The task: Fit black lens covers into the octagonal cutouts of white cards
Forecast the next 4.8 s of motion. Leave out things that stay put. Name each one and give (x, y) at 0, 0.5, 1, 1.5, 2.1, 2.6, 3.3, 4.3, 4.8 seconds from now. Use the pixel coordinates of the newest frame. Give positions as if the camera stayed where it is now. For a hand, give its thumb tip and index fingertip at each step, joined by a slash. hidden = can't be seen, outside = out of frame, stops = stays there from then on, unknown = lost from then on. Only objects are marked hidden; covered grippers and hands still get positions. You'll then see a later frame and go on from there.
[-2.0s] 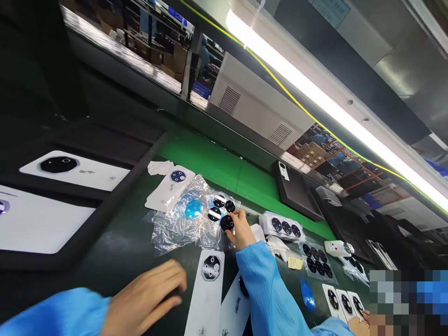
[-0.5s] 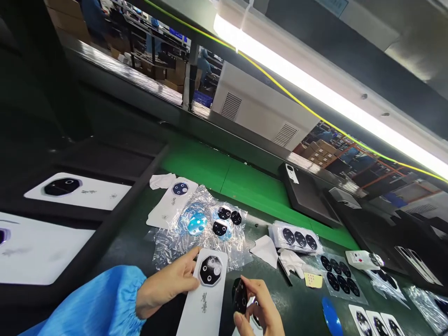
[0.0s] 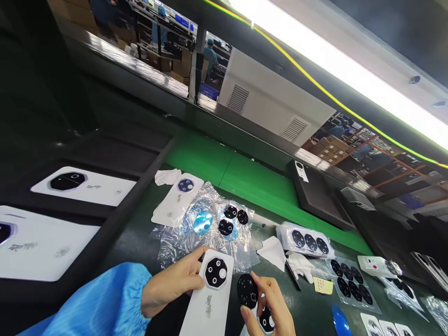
white card with octagonal cutout: (209, 299) (207, 301) (207, 303) (207, 305) (207, 309) (206, 311) (206, 313) (203, 314) (198, 314)
black round lens cover: (247, 290) (245, 292) (243, 291) (237, 288) (218, 283) (217, 283) (217, 285) stops
left hand: (215, 288)/(223, 262) (211, 290)/(220, 262) (207, 291)/(219, 261) (206, 294)/(221, 261) (205, 301)/(223, 263) (203, 301)/(223, 260) (202, 302)/(220, 268) (210, 293)/(223, 264) (213, 277)/(219, 265)
right hand: (246, 302)/(251, 272) (244, 303)/(248, 273) (243, 303)/(246, 273) (238, 300)/(240, 270) (225, 294)/(221, 265) (225, 295)/(218, 265) (226, 299)/(218, 269) (217, 293)/(217, 265) (209, 300)/(216, 270)

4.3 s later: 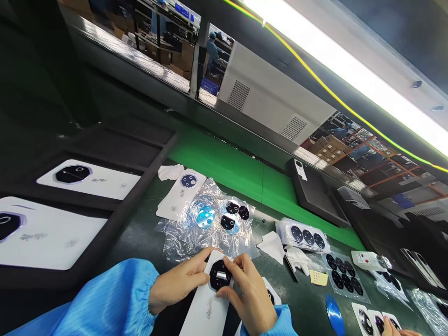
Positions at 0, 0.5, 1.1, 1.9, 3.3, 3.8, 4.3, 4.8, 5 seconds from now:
left hand: (216, 282)/(226, 256) (219, 268)/(222, 258) (221, 279)/(224, 254) (222, 294)/(224, 255) (217, 254)/(225, 255) stops
right hand: (221, 283)/(221, 257) (213, 289)/(220, 262) (217, 283)/(222, 264) (219, 287)/(224, 269) (219, 292)/(224, 266) (216, 290)/(220, 264) (217, 293)/(220, 263) stops

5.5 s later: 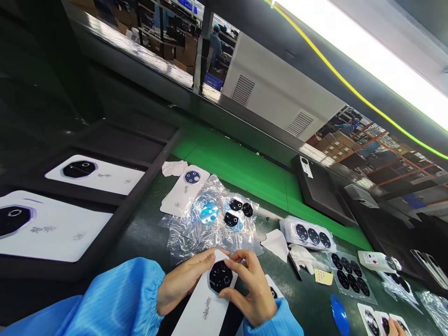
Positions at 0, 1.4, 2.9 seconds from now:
white card with octagonal cutout: (207, 301) (202, 308) (200, 310)
left hand: (221, 250)/(229, 253) (222, 283)/(229, 258) (220, 297)/(225, 262)
right hand: (220, 291)/(224, 262) (218, 304)/(222, 262) (228, 284)/(230, 288)

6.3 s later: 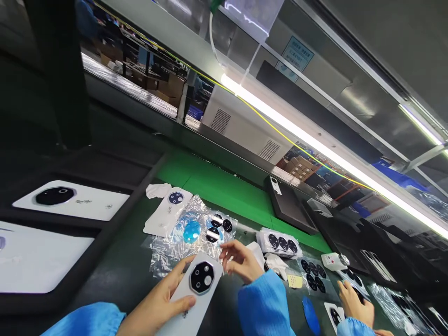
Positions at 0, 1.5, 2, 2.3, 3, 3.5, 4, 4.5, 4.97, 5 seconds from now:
white card with octagonal cutout: (190, 303) (177, 291) (175, 292) (182, 292) (197, 291) stops
black round lens cover: (213, 235) (212, 235) (213, 235) (224, 244) (230, 264) (229, 266) (228, 266) (222, 266) (217, 264) (217, 264)
left hand: (200, 292)/(197, 256) (192, 271)/(184, 247) (190, 272)/(183, 248) (193, 275)/(192, 252) (206, 276)/(204, 255) (208, 272)/(206, 255) (207, 274)/(205, 255) stops
right hand: (214, 263)/(217, 248) (211, 244)/(210, 228) (211, 242)/(212, 228) (224, 250)/(226, 235) (231, 271)/(231, 258) (229, 271)/(230, 257) (229, 270)/(230, 258) (223, 275)/(224, 257) (217, 273)/(218, 255) (217, 273)/(218, 255)

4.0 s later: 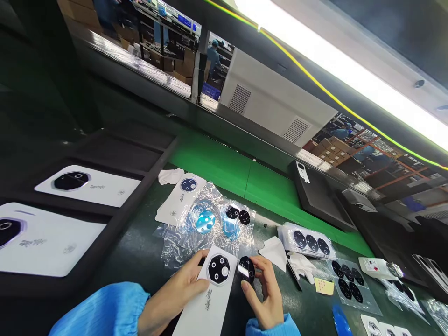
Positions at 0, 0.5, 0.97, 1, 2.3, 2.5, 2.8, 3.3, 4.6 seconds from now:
white card with octagonal cutout: (207, 297) (206, 297) (206, 297) (206, 297) (206, 298) (205, 298) (205, 298) (205, 299) (199, 303)
black round lens cover: (246, 270) (238, 271) (232, 267) (232, 267) (221, 270) (219, 270) (219, 271) (219, 271) (215, 272)
left hand: (219, 282)/(219, 252) (216, 285)/(214, 247) (215, 284)/(216, 250) (216, 284)/(216, 250) (213, 287)/(216, 250) (214, 284)/(216, 249) (214, 285)/(216, 250) (214, 286)/(215, 252) (211, 265)/(214, 254)
right hand: (246, 276)/(248, 260) (239, 281)/(240, 260) (232, 277)/(233, 256) (232, 277)/(233, 257) (222, 281)/(223, 259) (221, 282)/(223, 259) (220, 282)/(222, 258) (219, 283)/(221, 260) (209, 282)/(218, 261)

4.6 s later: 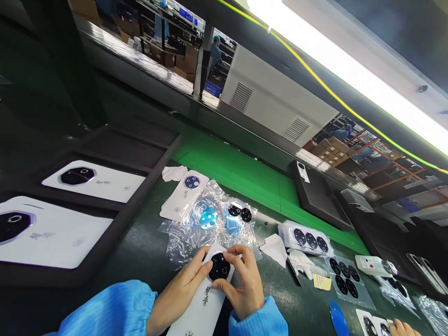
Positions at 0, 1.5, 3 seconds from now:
white card with octagonal cutout: (204, 295) (201, 298) (204, 314)
black round lens cover: (219, 267) (218, 271) (216, 287)
left hand: (216, 259)/(217, 250) (223, 265)/(222, 255) (226, 263)/(208, 273)
right hand: (213, 276)/(222, 257) (231, 264)/(227, 259) (227, 269)/(225, 286)

